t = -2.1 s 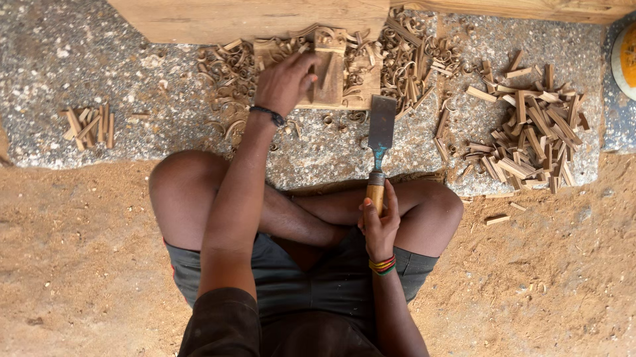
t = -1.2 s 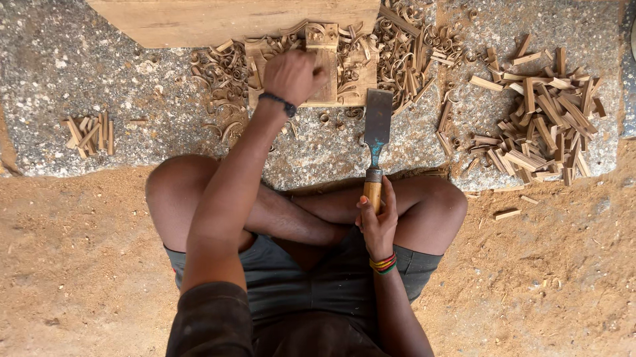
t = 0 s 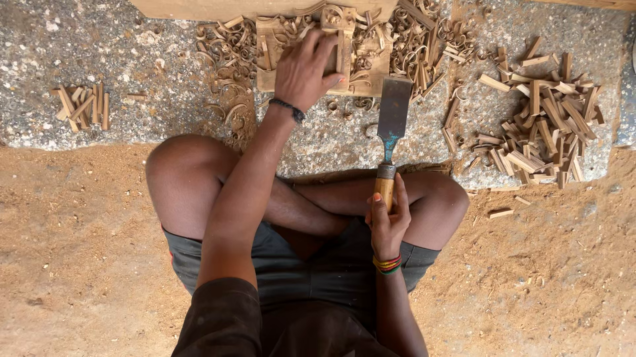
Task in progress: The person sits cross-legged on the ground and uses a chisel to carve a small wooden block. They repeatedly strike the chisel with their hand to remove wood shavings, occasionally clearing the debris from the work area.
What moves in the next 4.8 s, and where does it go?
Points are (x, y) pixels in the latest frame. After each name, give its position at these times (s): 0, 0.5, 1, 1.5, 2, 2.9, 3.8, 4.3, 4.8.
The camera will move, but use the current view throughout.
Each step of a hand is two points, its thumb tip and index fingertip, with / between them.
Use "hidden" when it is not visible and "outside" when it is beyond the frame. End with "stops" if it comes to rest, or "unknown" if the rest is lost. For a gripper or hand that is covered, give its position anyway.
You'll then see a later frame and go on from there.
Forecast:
wide chisel with wooden handle: (389, 146) (377, 150) (361, 147) (358, 146) (353, 139) (353, 104) (389, 141) (389, 141) (385, 138)
left hand: (342, 79)/(330, 36) (402, 145)/(405, 99) (401, 156)/(377, 152) (399, 156)/(371, 149) (392, 146)/(365, 143) (394, 112)/(377, 103) (342, 79)/(334, 57) (347, 87)/(343, 52) (345, 82)/(341, 47)
right hand: (379, 194)/(398, 173) (379, 195)/(388, 174) (374, 193)/(374, 172) (369, 192)/(370, 171) (357, 183)/(361, 163) (357, 150)/(361, 130) (393, 184)/(394, 166) stops

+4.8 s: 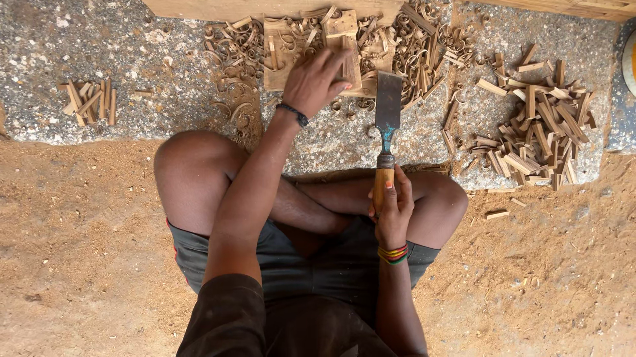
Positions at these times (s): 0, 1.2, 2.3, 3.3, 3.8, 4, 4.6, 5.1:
wide chisel with wooden handle: (387, 139) (360, 159) (372, 154) (372, 155) (367, 143) (363, 142) (355, 136) (356, 106)
small thin wooden stick: (346, 57) (344, 53) (339, 45) stops
left hand: (348, 85)/(346, 51) (342, 76)/(332, 43) (395, 113)/(394, 58) (405, 162)/(383, 154) (402, 144)/(380, 142) (398, 140)/(371, 138) (391, 134)/(366, 132) (398, 99)/(371, 98)
right hand: (391, 180)/(393, 164) (366, 204)/(371, 186) (378, 198)/(382, 181) (382, 197)/(383, 180) (379, 188)/(377, 170) (376, 185)/(373, 169) (359, 176)/(359, 163) (356, 146)/(358, 132)

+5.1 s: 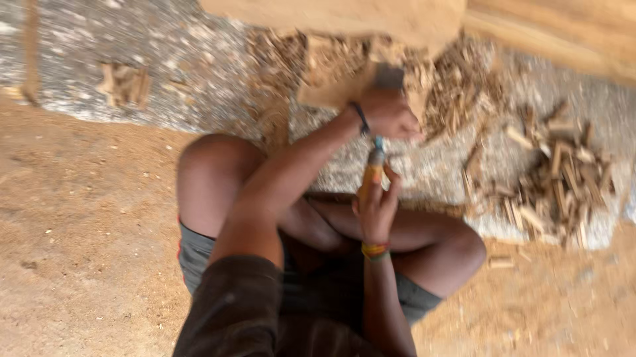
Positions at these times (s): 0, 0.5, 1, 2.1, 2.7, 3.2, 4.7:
wide chisel with wooden handle: (381, 136) (398, 150) (394, 174) (384, 169) (380, 155) (382, 132) (402, 171)
left hand: (423, 135)/(395, 129) (435, 172)/(410, 157) (431, 194)/(408, 178) (422, 183)/(394, 174) (414, 169)/(387, 160) (418, 151)/(394, 144) (371, 101)/(363, 77)
right hand: (377, 176)/(380, 162) (399, 198)/(394, 184) (401, 218)/(398, 204) (386, 214)/(388, 200) (379, 196)/(382, 184) (383, 172)/(384, 162) (395, 211)/(399, 199)

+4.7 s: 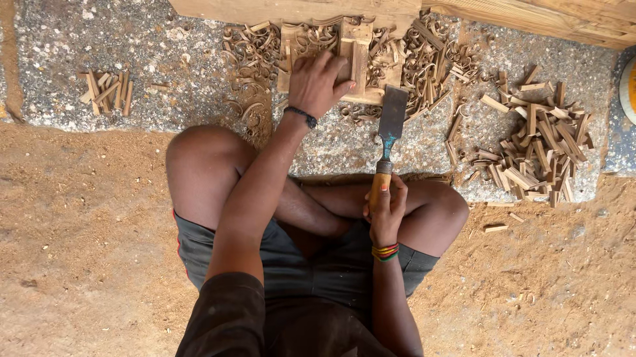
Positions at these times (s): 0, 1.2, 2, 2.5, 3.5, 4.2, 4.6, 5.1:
wide chisel with wooden handle: (388, 147) (366, 148) (367, 145) (375, 142) (370, 138) (366, 114) (368, 109) (383, 140)
left hand: (351, 83)/(341, 61) (400, 152)/(372, 150) (406, 146)/(378, 146) (411, 137)/(386, 139) (407, 137)/(378, 138) (404, 118)/(379, 116) (406, 112)/(378, 111) (419, 146)/(394, 143)
right hand: (385, 186)/(388, 175) (376, 188)/(374, 177) (372, 187)/(377, 175) (389, 179)/(386, 174) (369, 175)/(373, 169) (365, 149)/(368, 144) (373, 150)/(371, 139) (389, 179)/(389, 171)

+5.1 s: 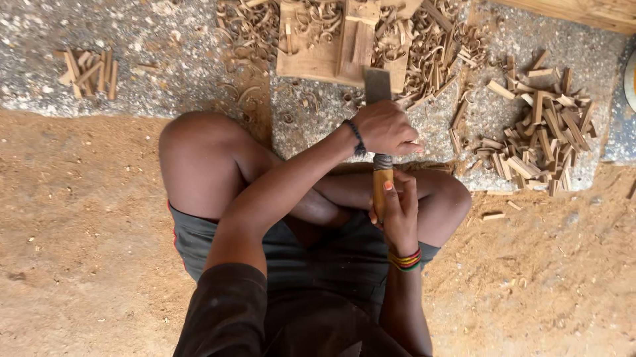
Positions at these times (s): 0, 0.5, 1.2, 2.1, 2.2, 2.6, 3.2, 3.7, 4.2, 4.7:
wide chisel with wooden handle: (382, 141) (377, 145) (373, 143) (369, 141) (372, 139) (366, 140) (364, 131) (362, 108) (366, 106) (396, 141)
left hand: (419, 148)/(392, 144) (417, 151)/(391, 150) (413, 148)/(387, 146) (408, 141)/(383, 144) (409, 139)/(383, 141) (402, 141)/(375, 143) (399, 134)/(374, 135) (399, 114)/(371, 113) (403, 116)/(376, 111) (365, 80)/(364, 58)
right hand: (388, 183)/(387, 174) (386, 185)/(383, 175) (382, 184)/(381, 175) (367, 183)/(373, 173) (375, 182)/(380, 172) (362, 180)/(367, 170) (361, 170)/(366, 163) (360, 147)/(364, 143) (364, 144)/(366, 137) (390, 175)/(393, 162)

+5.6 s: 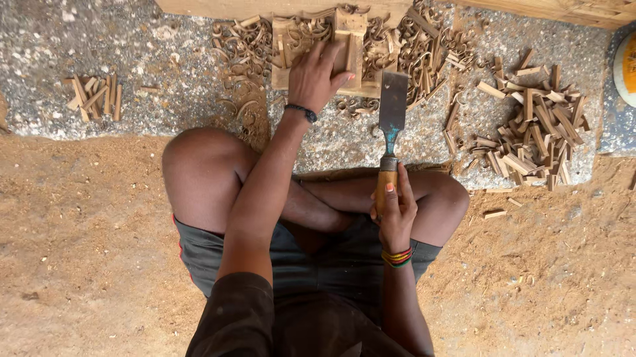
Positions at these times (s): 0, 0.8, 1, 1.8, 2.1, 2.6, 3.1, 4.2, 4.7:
wide chisel with wooden handle: (391, 141) (372, 141) (369, 142) (369, 141) (370, 134) (364, 127) (364, 114) (396, 149) (394, 154)
small thin wooden stick: (352, 54) (358, 48) (358, 48) (358, 48) (358, 48) (358, 48) hidden (356, 73) (325, 76)
left hand: (352, 76)/(336, 41) (412, 151)/(396, 141) (410, 143)/(385, 142) (404, 132)/(381, 137) (406, 127)/(381, 131) (401, 125)/(377, 127) (400, 111)/(372, 112) (352, 75)/(339, 72) (298, 66)/(299, 58)
right hand: (390, 184)/(399, 163) (380, 185)/(386, 162) (378, 185)/(383, 162) (377, 179)/(383, 157) (375, 173)/(382, 152) (367, 167)/(376, 146) (364, 154)/(374, 131) (389, 186)/(401, 168) (383, 191)/(399, 172)

